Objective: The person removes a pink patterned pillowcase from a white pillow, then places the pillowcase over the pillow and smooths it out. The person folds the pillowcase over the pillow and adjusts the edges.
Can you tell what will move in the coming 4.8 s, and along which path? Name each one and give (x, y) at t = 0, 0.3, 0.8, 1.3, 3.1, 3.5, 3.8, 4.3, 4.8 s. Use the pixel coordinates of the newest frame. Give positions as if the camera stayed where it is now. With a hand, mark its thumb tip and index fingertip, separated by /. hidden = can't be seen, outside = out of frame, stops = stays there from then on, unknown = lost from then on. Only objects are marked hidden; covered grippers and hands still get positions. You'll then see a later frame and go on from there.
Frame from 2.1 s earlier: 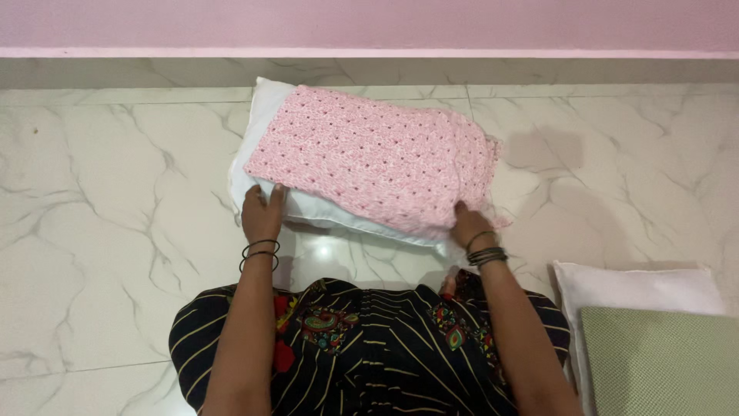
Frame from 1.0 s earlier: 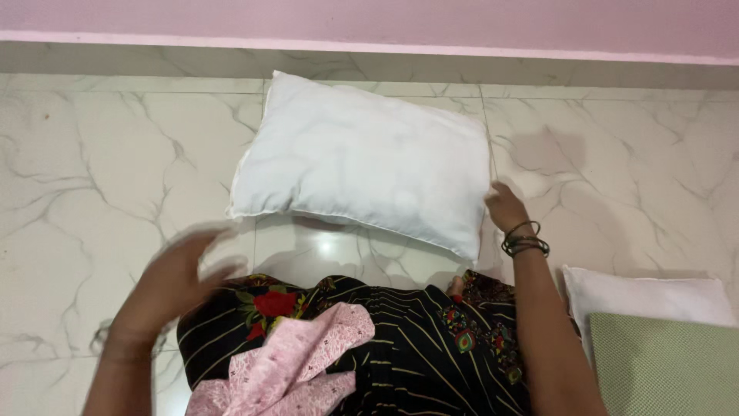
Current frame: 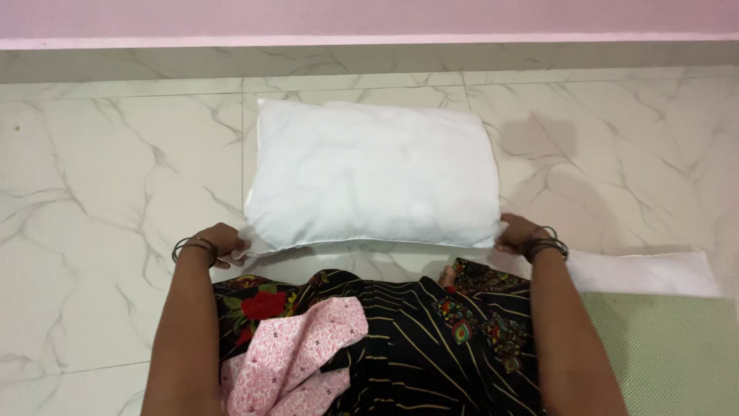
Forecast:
white pillow: (374, 174) (366, 180) (368, 186) (365, 194) (374, 131) (359, 138) (360, 138) (359, 167) (356, 181)
left hand: (244, 247)/(239, 253) (229, 256)/(224, 262) (252, 174)/(252, 186) (234, 156)/(236, 165) (170, 95)/(178, 93) (250, 172)/(236, 177) (257, 207)/(252, 213) (231, 202)/(227, 202) (230, 188)/(230, 194)
right hand: (498, 241)/(490, 219) (501, 238)/(495, 225) (492, 190)/(485, 195) (498, 168)/(492, 169) (587, 104)/(578, 104) (486, 189)/(482, 194) (489, 193)/(485, 190) (489, 195)/(487, 201) (483, 194)/(479, 201)

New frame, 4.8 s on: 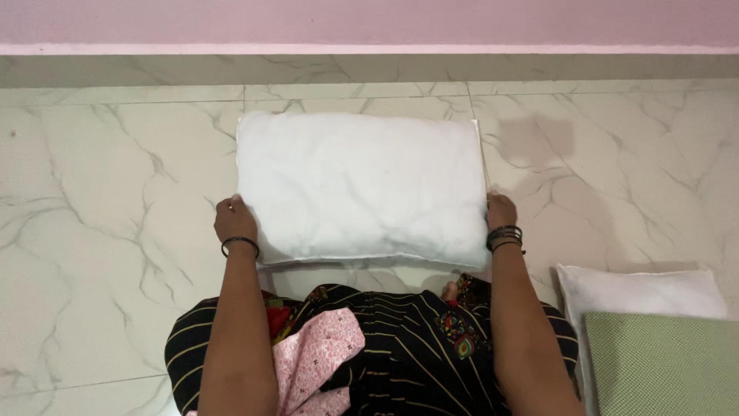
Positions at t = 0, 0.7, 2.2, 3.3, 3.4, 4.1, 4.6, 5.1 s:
white pillow: (363, 187) (366, 204) (366, 208) (371, 201) (371, 201) (371, 201) (371, 201) (374, 161)
left hand: (236, 197)/(236, 201) (240, 202)/(238, 204) (231, 146)/(244, 154) (366, 164)/(345, 137) (351, 159)/(325, 135) (368, 217)/(329, 173) (343, 274)/(337, 198) (299, 215)/(266, 189)
right hand: (491, 199)/(488, 206) (494, 188)/(492, 193) (501, 131)/(488, 145) (376, 162)/(387, 140) (390, 160)/(407, 141) (420, 189)/(445, 161) (423, 268)/(432, 198) (468, 228)/(497, 209)

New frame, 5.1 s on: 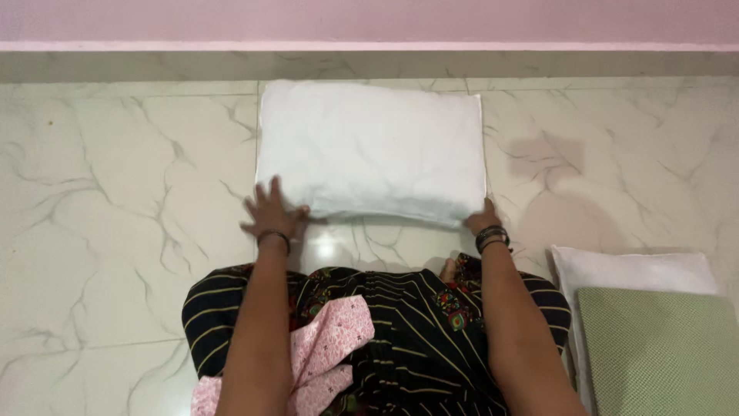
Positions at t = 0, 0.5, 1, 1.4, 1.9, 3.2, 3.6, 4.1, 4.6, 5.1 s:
white pillow: (372, 153) (370, 154) (373, 160) (367, 169) (366, 170) (371, 197) (371, 197) (371, 197) (371, 197) (373, 190)
left hand: (303, 203)/(272, 179) (252, 218)/(263, 223) (241, 193)/(222, 196) (264, 193)/(257, 210) (255, 159)/(243, 173) (370, 188)/(353, 155) (367, 193)/(342, 164) (331, 196)/(283, 169) (337, 257)/(314, 189) (283, 242)/(256, 200)
right hand: (462, 218)/(490, 200) (503, 194)/(493, 206) (507, 186)/(510, 191) (481, 187)/(482, 199) (478, 161)/(478, 177) (381, 172)/(390, 147) (399, 182)/(418, 157) (434, 192)/(461, 171) (407, 240)/(427, 188) (465, 244)/(490, 206)

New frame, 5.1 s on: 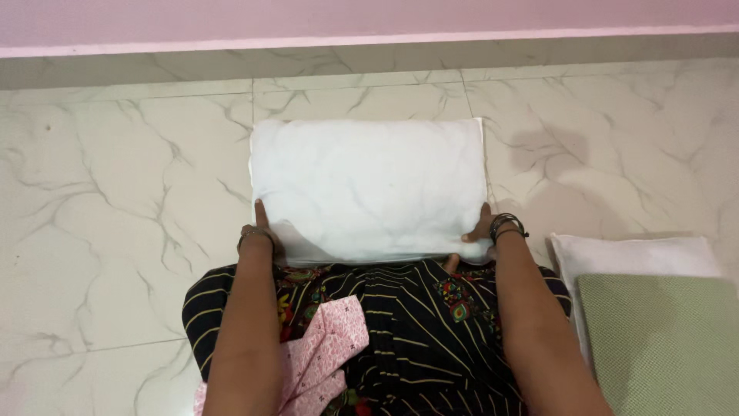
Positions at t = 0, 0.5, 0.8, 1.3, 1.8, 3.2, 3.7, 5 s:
pink patterned pillowcase: (321, 352) (321, 352) (321, 352) (321, 352) (321, 352) (321, 352) (305, 364) (360, 258)
left hand: (282, 244)/(254, 203) (351, 159)/(335, 135) (347, 151)/(329, 137) (300, 156)/(268, 147) (301, 185)/(265, 167) (273, 228)/(268, 214) (312, 310)/(309, 306) (336, 169)/(333, 161)
right hand: (463, 243)/(488, 205) (388, 163)/(391, 140) (389, 152)/(398, 135) (445, 159)/(467, 150) (457, 188)/(483, 176) (478, 218)/(493, 192) (346, 315)/(332, 277) (448, 171)/(458, 152)

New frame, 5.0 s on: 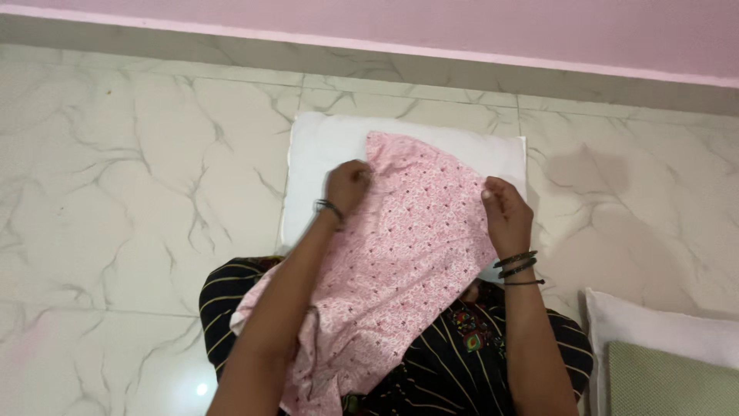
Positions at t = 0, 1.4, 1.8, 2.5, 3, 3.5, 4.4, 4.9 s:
pink patterned pillowcase: (381, 266) (490, 52) (420, 158) (415, 168) (413, 168) (431, 156) (416, 174) (413, 179)
left hand: (371, 175)/(370, 166) outside (313, 210)/(292, 191) (296, 202)/(299, 207) (306, 228)/(302, 218) (268, 211)/(273, 199) (257, 81)/(235, 61) (297, 202)/(289, 208)
right hand: (485, 194)/(498, 176) outside (566, 202)/(581, 210) (543, 216)/(544, 203) (550, 210)/(549, 199) (640, 210)/(647, 199) (599, 105)/(607, 102) (540, 214)/(536, 218)

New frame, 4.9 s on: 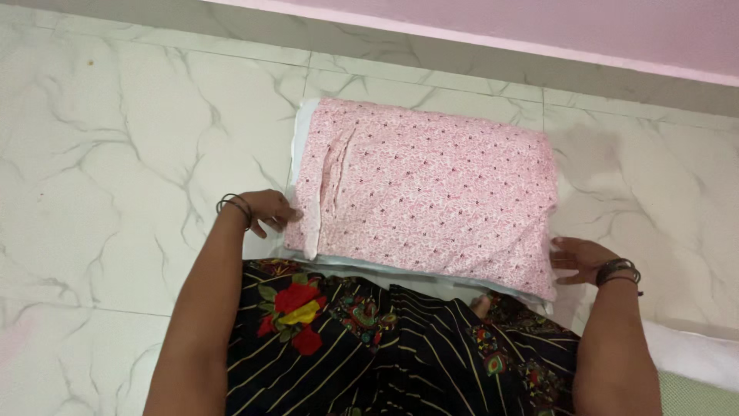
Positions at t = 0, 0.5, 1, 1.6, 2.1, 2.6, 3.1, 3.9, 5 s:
pink patterned pillowcase: (425, 194) (428, 202) (424, 202) (422, 205) stops
left hand: (300, 214)/(291, 218) (303, 210)/(286, 211) (325, 218)/(329, 208) (332, 238)/(330, 229) (360, 257)/(358, 251) (384, 244)/(374, 200) (393, 217)/(388, 180) (397, 221)/(388, 186) (386, 224)/(371, 191)
right hand: (556, 239)/(550, 242) (550, 274)/(564, 266) (526, 261)/(541, 246) (512, 248)/(526, 233) (425, 283)/(418, 271) (405, 262)/(417, 224) (428, 225)/(438, 197) (465, 206)/(481, 186) (348, 191)/(347, 162)

